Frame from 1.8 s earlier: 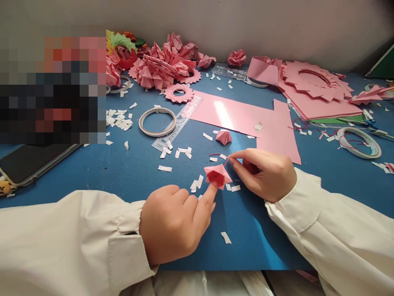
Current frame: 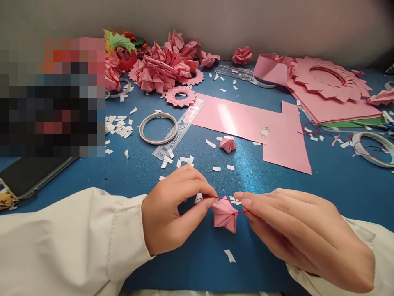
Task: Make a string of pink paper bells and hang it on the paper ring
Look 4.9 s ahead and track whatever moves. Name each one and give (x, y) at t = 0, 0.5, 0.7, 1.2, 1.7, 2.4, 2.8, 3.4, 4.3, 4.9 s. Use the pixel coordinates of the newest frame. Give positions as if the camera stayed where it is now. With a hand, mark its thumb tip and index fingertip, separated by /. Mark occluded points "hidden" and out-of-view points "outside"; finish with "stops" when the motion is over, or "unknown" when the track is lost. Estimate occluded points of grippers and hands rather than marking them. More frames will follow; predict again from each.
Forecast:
larger pink paper bell: (225, 215) (231, 202) (226, 190) (225, 211) (226, 212) (226, 211) (227, 211) (225, 209) (229, 211) (226, 209)
red string: (230, 201) (227, 191) (225, 190) (225, 192) (226, 200) (225, 204) (227, 197) (225, 201) (226, 200) (218, 189)
left hand: (209, 197)/(219, 202) (203, 188)/(213, 192) (205, 183)/(211, 189) (214, 191)/(218, 203) (221, 201)/(225, 210) (220, 206)/(229, 219) (224, 204)/(225, 216) (218, 209)/(226, 219) (216, 205)/(219, 220) (197, 180)/(199, 192)
right hand: (251, 213)/(238, 205) (252, 207)/(239, 195) (254, 208)/(240, 196) (239, 211)/(229, 205) (233, 207)/(230, 211) (236, 214)/(227, 217) (239, 216)/(227, 215) (234, 213)/(228, 218) (236, 225)/(229, 215) (230, 202)/(228, 200)

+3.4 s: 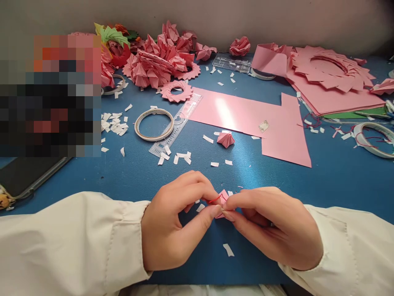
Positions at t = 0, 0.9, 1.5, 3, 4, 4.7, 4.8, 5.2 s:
larger pink paper bell: (222, 204) (226, 206) (224, 204) (229, 194) stops
smaller pink paper bell: (225, 140) (225, 140) (225, 140) (226, 145) (234, 154) (238, 158) stops
red string: (222, 197) (223, 195) (215, 184) (257, 161) (258, 162) (246, 179) hidden hidden
left hand: (215, 204)/(224, 214) (213, 201)/(216, 216) (193, 176)/(196, 188) (228, 147)/(231, 137) (238, 144)/(238, 142) (240, 150)/(246, 148) stops
right hand: (231, 208)/(225, 213) (233, 220)/(226, 210) (227, 198)/(226, 195) (266, 169)/(267, 158) (263, 169)/(261, 163) (243, 173)/(239, 163) (244, 172)/(239, 163) (243, 170)/(240, 160)

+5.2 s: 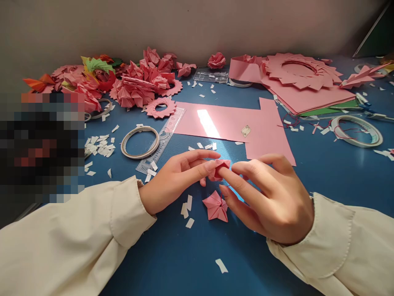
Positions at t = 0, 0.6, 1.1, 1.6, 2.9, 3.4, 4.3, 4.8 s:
larger pink paper bell: (216, 206) (216, 206) (216, 206) (216, 206) (203, 196) (227, 212) (239, 203) (220, 200)
smaller pink paper bell: (220, 169) (218, 165) (225, 165) (231, 170) (210, 191) (222, 200) (231, 195) (219, 191)
red string: hidden hidden (224, 189) (229, 192) (215, 179) (204, 158) (204, 153) (201, 156)
left hand: (221, 162)/(226, 158) (221, 169)/(223, 157) (216, 175)/(219, 174) (217, 171)/(220, 175) unknown
right hand: (225, 181)/(220, 172) (220, 186)/(217, 170) (228, 167)/(219, 174) (240, 165)/(232, 180) (222, 197)/(215, 190) (218, 189)/(218, 187) (221, 184)/(217, 188) (214, 188)/(216, 184)

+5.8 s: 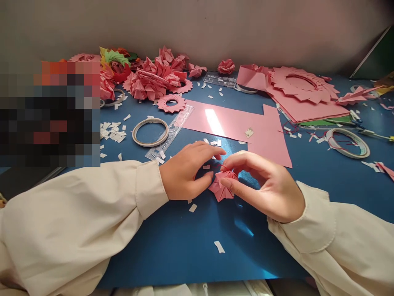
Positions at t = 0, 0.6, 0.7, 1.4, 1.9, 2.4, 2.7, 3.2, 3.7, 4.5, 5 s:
larger pink paper bell: (221, 190) (218, 191) (219, 190) (215, 185) (199, 178) (201, 161) (208, 171) (210, 197) (212, 216) stops
smaller pink paper bell: (227, 179) (229, 182) (229, 181) (223, 175) (206, 164) (210, 158) (213, 164) (214, 187) (215, 208) stops
red string: (221, 164) (220, 166) (222, 164) (217, 166) (206, 151) hidden hidden hidden (219, 195) (219, 176) (220, 167)
left hand: (209, 173)/(227, 163) (217, 161)/(216, 178) (219, 159)/(216, 178) (217, 144)/(214, 168) (206, 133)/(205, 150) (215, 139)/(215, 159) (217, 143)/(215, 167) (247, 208)/(241, 243) (208, 181)/(206, 185) (185, 158)/(185, 170) (178, 144)/(177, 143)
right hand: (222, 178)/(224, 173) (221, 185)/(224, 179) (221, 186)/(221, 179) (218, 180)/(218, 175) (223, 177)/(214, 160) (228, 173)/(221, 158) (223, 173)/(221, 158) (233, 208)/(228, 207) (219, 182)/(214, 183) (220, 168)/(223, 178) (221, 170)/(217, 162)

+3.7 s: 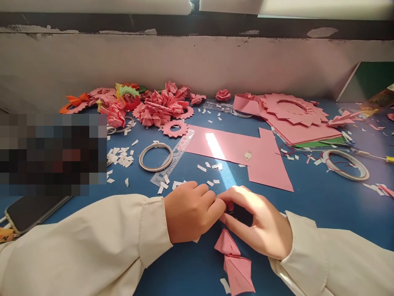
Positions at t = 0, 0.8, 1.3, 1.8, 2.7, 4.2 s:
red string: (224, 224) (223, 202) (223, 193) stops
white tape roll: (156, 157) (156, 157) (156, 157) (165, 161) (203, 182) (212, 195)
clear plastic ruler: (174, 157) (174, 157) (174, 157) (183, 152) (182, 158) (182, 158)
left hand: (213, 208)/(211, 212) (191, 186)/(191, 196) (184, 170)/(182, 168) (175, 166)/(172, 174) (209, 198)/(215, 203) (219, 218)/(227, 220)
right hand: (224, 209)/(219, 210) (224, 194)/(227, 204) (225, 196)/(221, 187) (229, 189)/(223, 180) (233, 206)/(218, 194) (240, 216)/(234, 225)

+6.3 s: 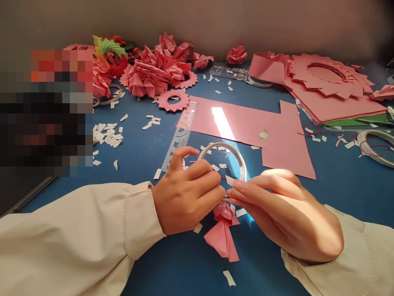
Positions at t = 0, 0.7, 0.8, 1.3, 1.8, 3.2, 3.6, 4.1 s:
white tape roll: (222, 170) (219, 169) (220, 169) (217, 170) (216, 172) (219, 170) (243, 155) (230, 163)
small piece of white tape: (230, 181) (235, 179) (230, 180) (222, 182) (216, 182) (224, 171) (271, 147) (241, 149)
left hand: (218, 187)/(215, 197) (221, 190)/(216, 194) (221, 191)/(217, 194) (218, 191)/(214, 197) (219, 190)/(216, 196) (220, 188)/(214, 192) (221, 181)/(221, 180) (225, 183)/(233, 191)
right hand: (247, 197)/(228, 181) (246, 194)/(233, 180) (245, 196)/(229, 182) (237, 198)/(220, 185) (234, 199)/(216, 184) (241, 191)/(224, 175) (248, 191)/(265, 150) (242, 187)/(244, 153)

